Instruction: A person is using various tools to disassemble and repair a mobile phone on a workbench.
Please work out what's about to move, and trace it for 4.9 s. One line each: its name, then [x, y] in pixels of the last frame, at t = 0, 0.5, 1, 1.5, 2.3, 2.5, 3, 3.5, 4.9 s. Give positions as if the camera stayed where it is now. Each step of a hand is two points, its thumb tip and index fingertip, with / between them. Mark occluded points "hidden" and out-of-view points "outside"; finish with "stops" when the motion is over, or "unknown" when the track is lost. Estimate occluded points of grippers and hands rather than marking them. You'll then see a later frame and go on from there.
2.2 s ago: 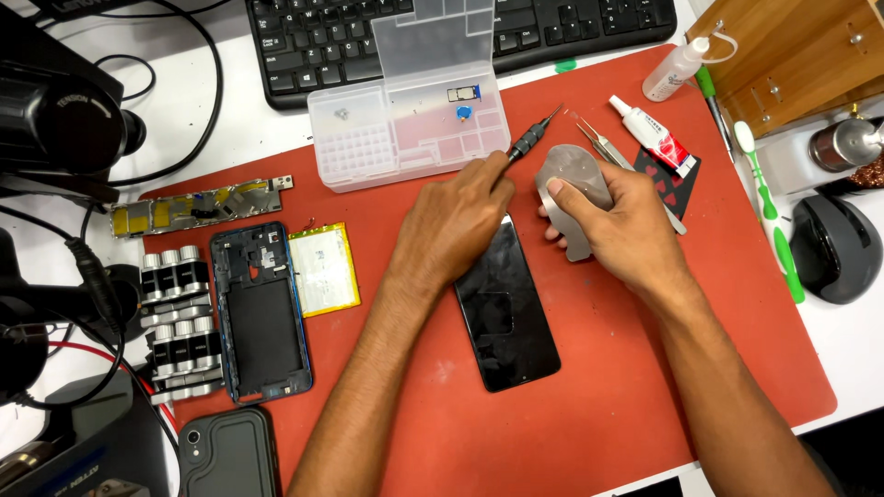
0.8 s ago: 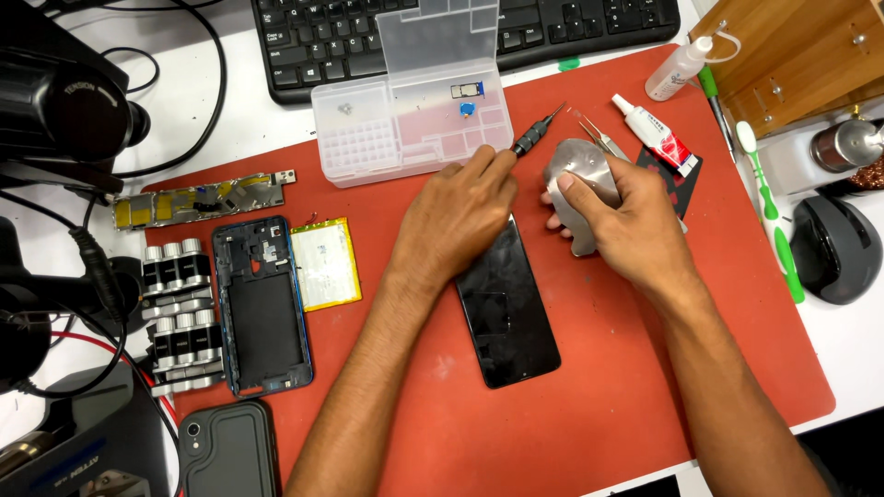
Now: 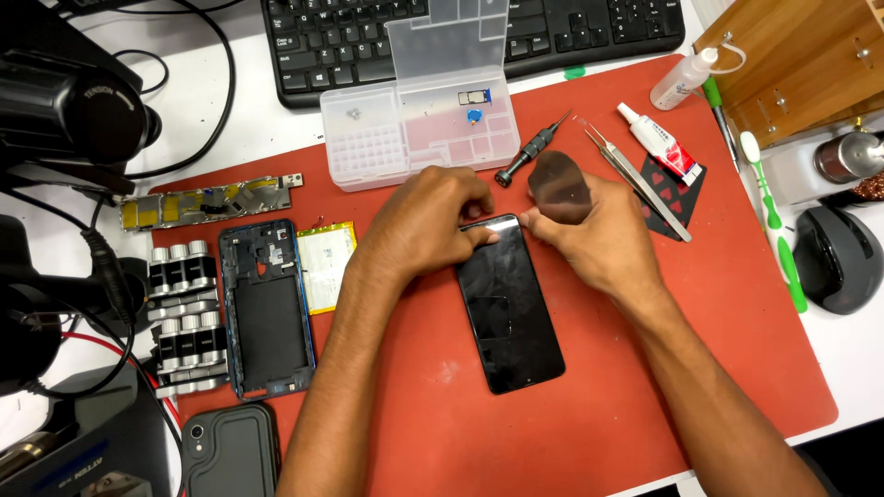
flat metal pry tool: [559, 188] [546, 186] [573, 183] [549, 224] [536, 215] [535, 224] [540, 239] [552, 281] [551, 232]
left hand: [486, 236]/[489, 215] [491, 240]/[491, 222] [467, 197]/[454, 210] [494, 190]/[476, 196] [503, 193]/[487, 202] [498, 197]/[485, 202] [493, 199]/[485, 203] [488, 200]/[483, 203] [495, 200]/[472, 211]
right hand: [533, 218]/[543, 207] [523, 219]/[533, 208] [545, 199]/[542, 199] [525, 229]/[529, 241] [525, 233]/[538, 253] [521, 244]/[530, 267] [536, 264]/[545, 290] [547, 307]/[560, 341] [523, 237]/[533, 260]

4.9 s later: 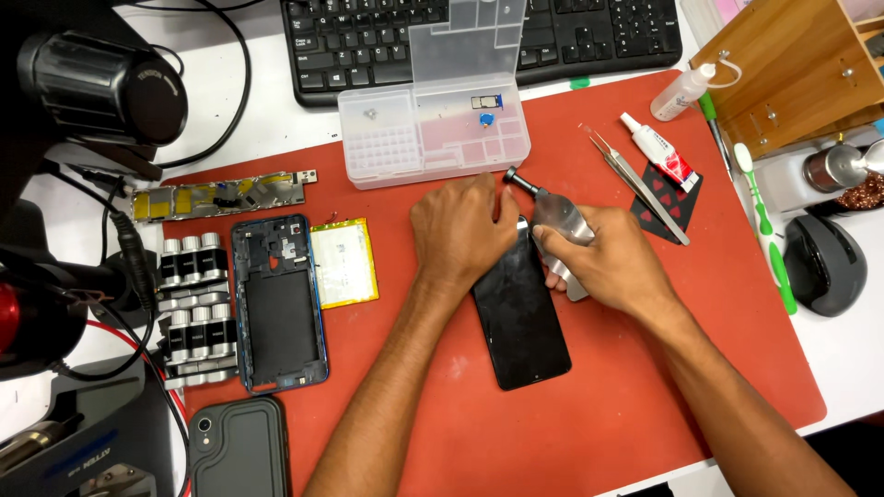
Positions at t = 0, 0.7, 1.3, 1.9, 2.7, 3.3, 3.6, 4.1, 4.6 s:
flat metal pry tool: [562, 232] [550, 230] [564, 284] [585, 341] [573, 241] [561, 219] [579, 208] [557, 159] [566, 162]
precision screwdriver: [533, 191] [533, 191] [533, 191] [533, 191] [533, 191] [533, 191] [533, 191] [537, 170] [552, 172]
left hand: [507, 201]/[484, 212] [506, 198]/[490, 206] [503, 195]/[489, 208] [499, 187]/[484, 209] [514, 200]/[489, 216] [510, 261]/[489, 221] stops
right hand: [536, 236]/[544, 259] [535, 252]/[555, 276] [558, 306]/[569, 336] [571, 355]/[597, 396] [551, 248]/[558, 272] [538, 230]/[548, 254] [556, 212]/[558, 240] [551, 181]/[547, 166] [556, 184]/[564, 177]

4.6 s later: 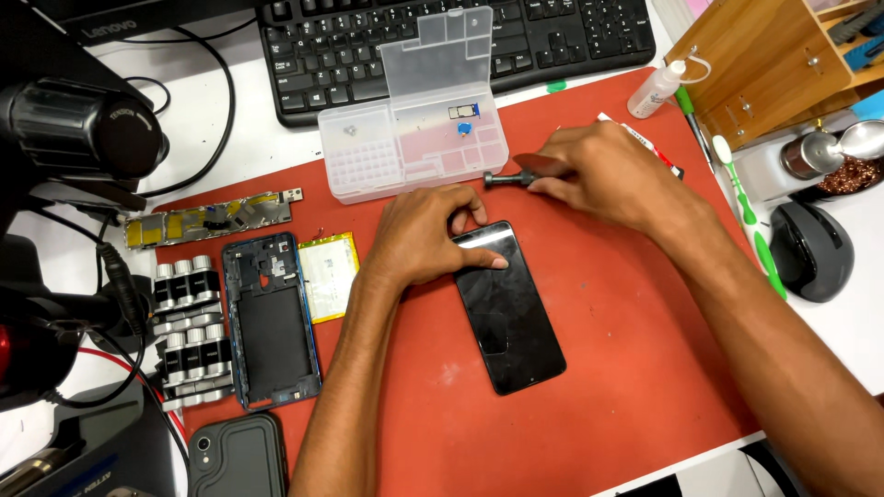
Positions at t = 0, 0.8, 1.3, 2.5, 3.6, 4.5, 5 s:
flat metal pry tool: [543, 166] [635, 158] [552, 219] [538, 223] [524, 216] [541, 270] [564, 325]
precision screwdriver: [522, 178] [614, 155] [559, 192] stops
right hand: [535, 188]/[541, 180] [621, 181]/[663, 201] [529, 228]/[533, 239] [511, 222]/[521, 242] [509, 231]/[527, 251] [537, 293]/[554, 323] [557, 341]/[595, 373]

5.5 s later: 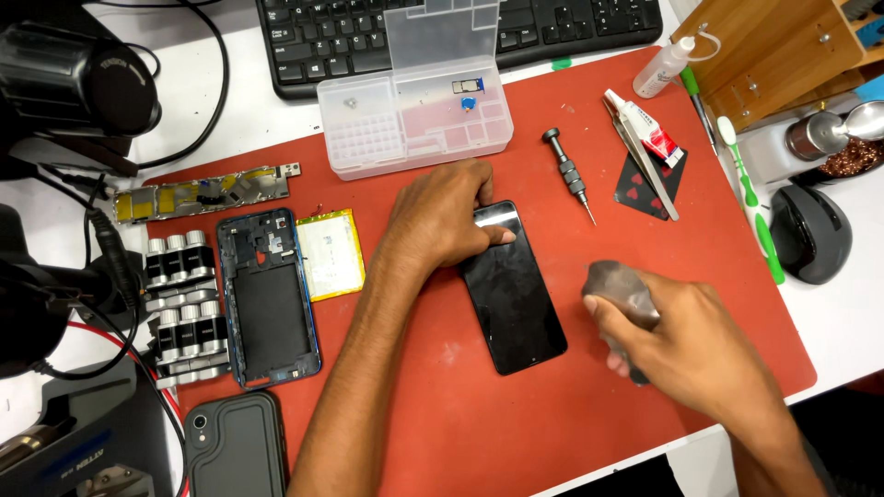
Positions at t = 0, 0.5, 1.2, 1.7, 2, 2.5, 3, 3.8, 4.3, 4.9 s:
flat metal pry tool: [622, 304] [550, 214] [541, 200] [535, 213] [540, 235] [561, 283] [655, 318] [546, 203] [525, 194] [532, 224]
left hand: [508, 243]/[479, 209] [501, 266]/[484, 207] [502, 267]/[484, 206] [504, 265]/[484, 209] [504, 265]/[483, 210] [506, 265]/[485, 210] [509, 259]/[479, 208] [503, 264]/[484, 209] stops
right hand: [598, 303]/[615, 334] [527, 222]/[530, 232] [517, 211]/[525, 221] [532, 231]/[539, 252] [534, 259]/[545, 280] [558, 306]/[564, 331] [624, 319]/[631, 349] [517, 206]/[527, 226] [512, 208]/[522, 230] [532, 250]/[548, 275]

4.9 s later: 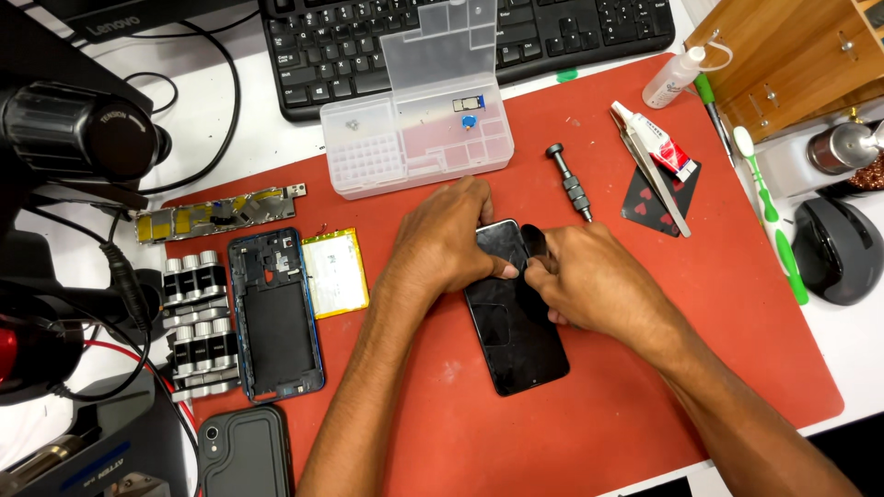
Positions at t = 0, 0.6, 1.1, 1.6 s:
flat metal pry tool: [535, 244] [555, 287] [595, 334] [570, 177]
right hand: [534, 271]/[550, 296] [554, 310]/[563, 339] [581, 346]/[600, 388] [543, 171]/[544, 182]

